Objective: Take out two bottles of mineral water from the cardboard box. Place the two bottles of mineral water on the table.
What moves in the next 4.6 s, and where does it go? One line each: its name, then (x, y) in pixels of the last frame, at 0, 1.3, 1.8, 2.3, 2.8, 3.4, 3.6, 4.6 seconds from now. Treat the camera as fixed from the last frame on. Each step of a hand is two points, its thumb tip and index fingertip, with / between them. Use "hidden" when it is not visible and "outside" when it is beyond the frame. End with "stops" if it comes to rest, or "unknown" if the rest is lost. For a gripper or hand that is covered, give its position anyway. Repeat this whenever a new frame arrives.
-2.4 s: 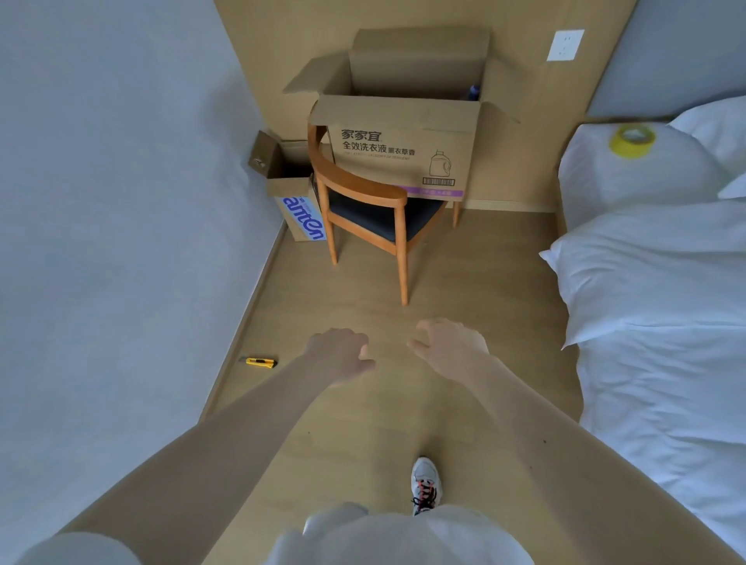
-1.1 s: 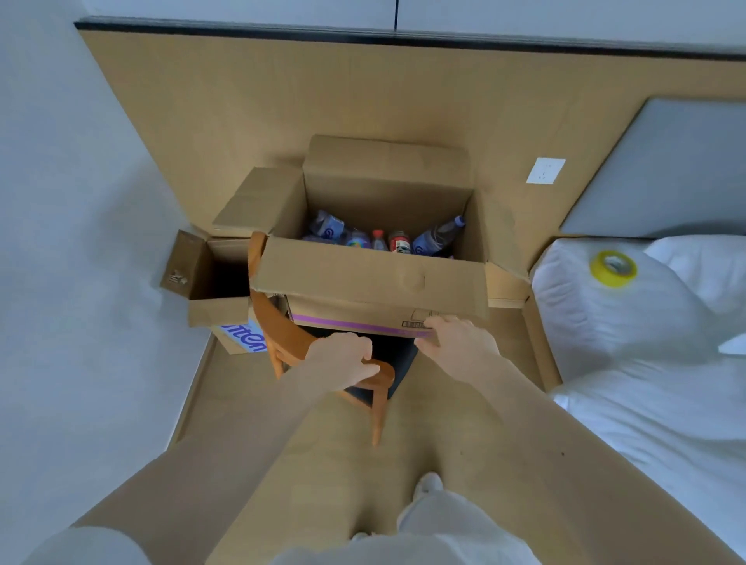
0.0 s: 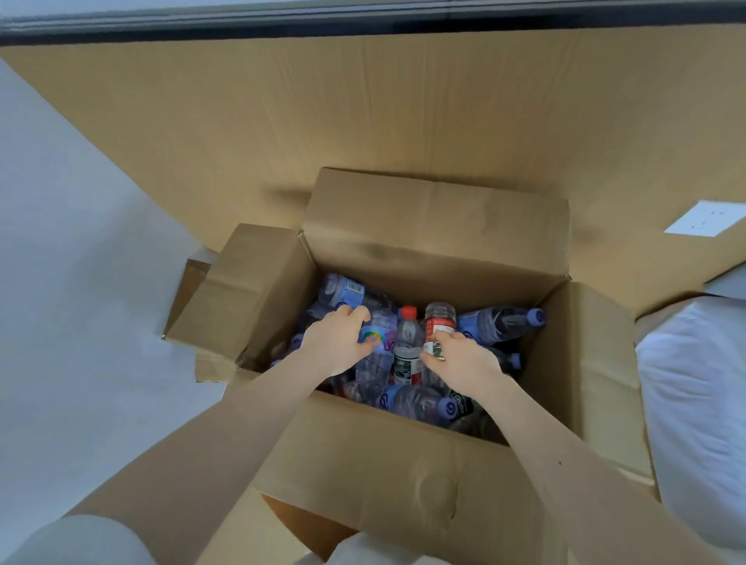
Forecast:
clear Ganten water bottle with purple cap: (417, 404) (410, 369) (399, 326) (406, 311) (408, 309) (403, 302) (408, 301) (471, 447)
clear Ganten water bottle with purple cap: (498, 324) (498, 324) (498, 324) (499, 320) (491, 318) (480, 319) (481, 310) outside
left hand: (374, 337)/(364, 315) (396, 392)/(417, 345) (424, 331)/(415, 303) (423, 313)/(408, 296) (424, 313)/(412, 293) (421, 304)/(408, 280) (424, 304)/(410, 279) (486, 354)/(525, 406)
right hand: (421, 349)/(431, 333) (421, 364)/(421, 350) (441, 314)/(460, 299) (496, 323)/(520, 335) (476, 318)/(516, 321) (462, 319)/(495, 303) (460, 313)/(493, 289) outside

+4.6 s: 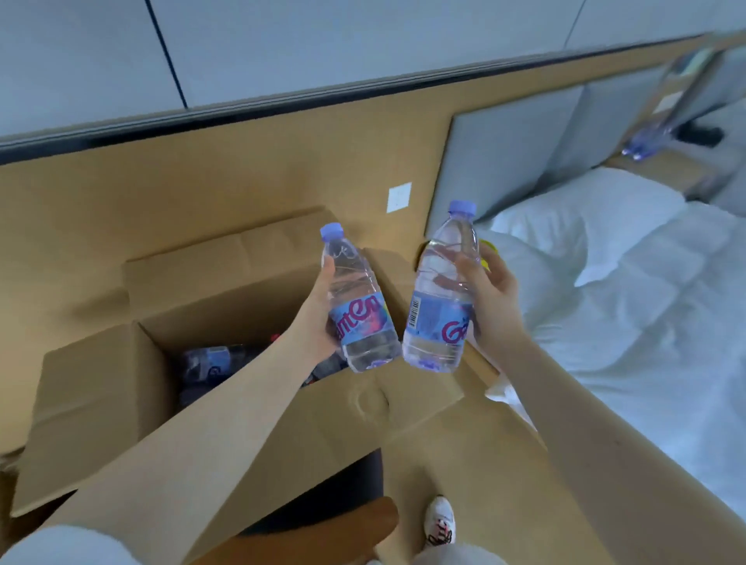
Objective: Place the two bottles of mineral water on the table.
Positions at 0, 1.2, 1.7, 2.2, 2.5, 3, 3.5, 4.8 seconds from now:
clear Ganten water bottle with purple cap: (357, 303) outside outside outside hidden hidden hidden hidden
clear Ganten water bottle with purple cap: (443, 291) outside hidden hidden hidden hidden hidden hidden
left hand: (333, 257)/(368, 280) outside outside unknown
right hand: (450, 263)/(451, 250) outside unknown

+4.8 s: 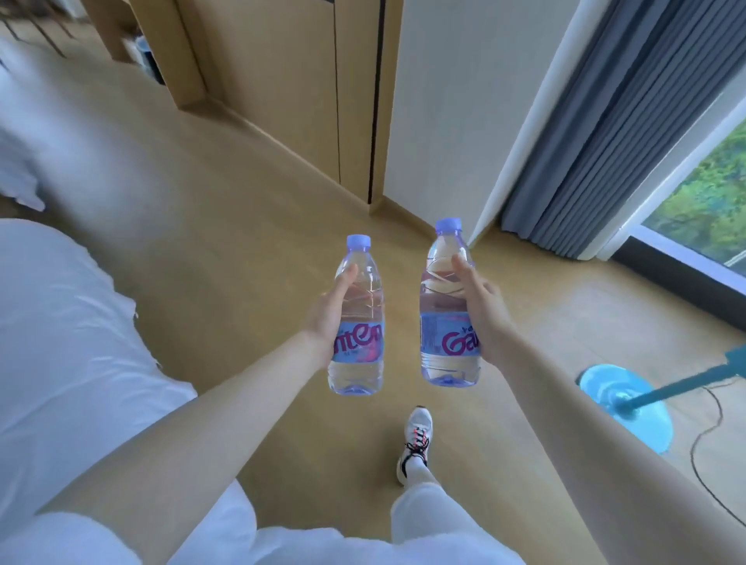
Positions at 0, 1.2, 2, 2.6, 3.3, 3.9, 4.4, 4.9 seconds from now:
clear Ganten water bottle with purple cap: (357, 319) (243, 133) (172, 101) (167, 59) (115, 21) (86, 8) outside outside
clear Ganten water bottle with purple cap: (449, 308) (293, 117) (211, 74) (197, 36) (147, 8) outside outside outside
left hand: (357, 268)/(375, 298) (234, 103)/(251, 117) (156, 73)/(178, 94) (154, 33)/(172, 56) (105, 0)/(122, 17) outside/(92, 5) outside outside
right hand: (450, 257)/(434, 279) (277, 85)/(278, 106) (192, 51)/(194, 66) (178, 9)/(184, 31) outside/(136, 4) outside outside outside

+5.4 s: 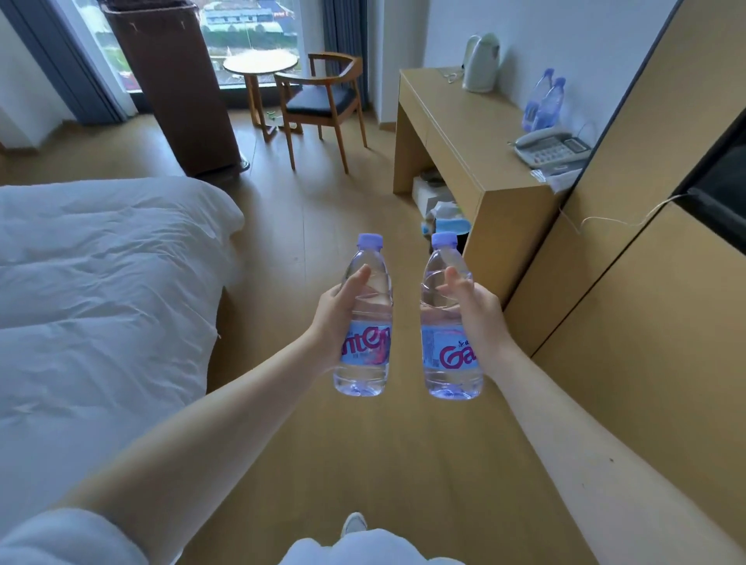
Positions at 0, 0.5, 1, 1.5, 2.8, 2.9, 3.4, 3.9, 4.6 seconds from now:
clear Ganten water bottle with purple cap: (365, 319) (342, 270) (350, 192) (369, 149) (375, 91) (380, 87) (426, 57) (477, 58) (511, 64)
clear Ganten water bottle with purple cap: (450, 320) (410, 259) (398, 181) (408, 141) (401, 86) (406, 87) (447, 61) (488, 67) (515, 79)
left hand: (369, 273)/(380, 296) (343, 231)/(356, 254) (349, 159)/(355, 180) (369, 121)/(372, 141) (381, 72)/(383, 88) (386, 69)/(387, 84) (435, 40)/(434, 54) (492, 47)/(491, 60) (517, 72)/(517, 67)
right hand: (442, 266)/(436, 291) (403, 215)/(403, 237) (390, 144)/(389, 170) (402, 112)/(402, 130) (399, 63)/(401, 85) (404, 67)/(405, 83) (450, 39)/(448, 60) (498, 51)/(494, 63) (513, 74)/(524, 75)

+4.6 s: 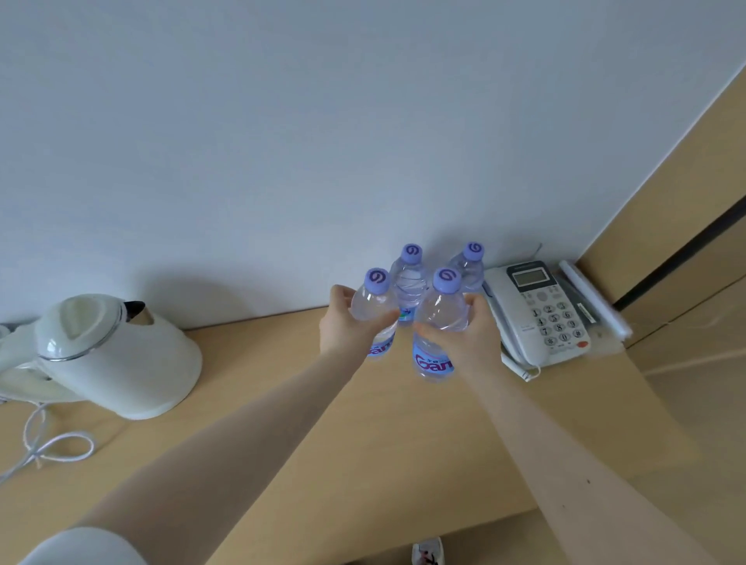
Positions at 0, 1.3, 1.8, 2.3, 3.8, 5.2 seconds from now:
clear Ganten water bottle with purple cap: (374, 315) (380, 308) (374, 318) (371, 338) hidden hidden
left hand: (397, 309)/(362, 301) (390, 328)/(356, 315) (392, 340)/(379, 326) (507, 507)/(493, 484) outside outside
right hand: (412, 323)/(448, 305) (422, 328)/(449, 297) (447, 346)/(488, 317) (562, 511)/(594, 505) outside outside

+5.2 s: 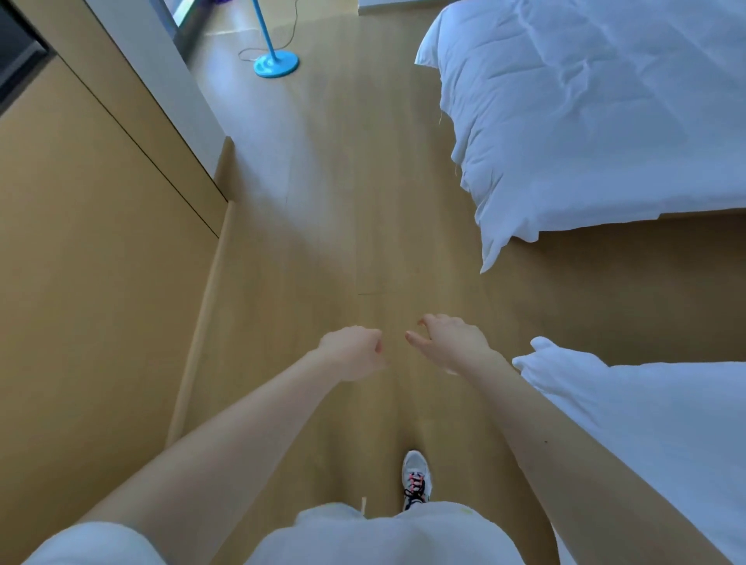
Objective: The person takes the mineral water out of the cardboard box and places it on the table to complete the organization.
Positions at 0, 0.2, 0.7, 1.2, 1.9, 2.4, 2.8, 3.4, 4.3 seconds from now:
left hand: (389, 357)/(376, 350) (390, 311)/(375, 308) (371, 196)/(361, 198) (357, 133)/(350, 137) (377, 53)/(370, 59) (370, 27)/(365, 33) outside/(346, 4) outside outside
right hand: (407, 330)/(422, 321) (405, 290)/(418, 284) (392, 188)/(406, 189) (379, 117)/(392, 123) (395, 38)/(399, 45) (388, 13)/(394, 21) outside outside outside

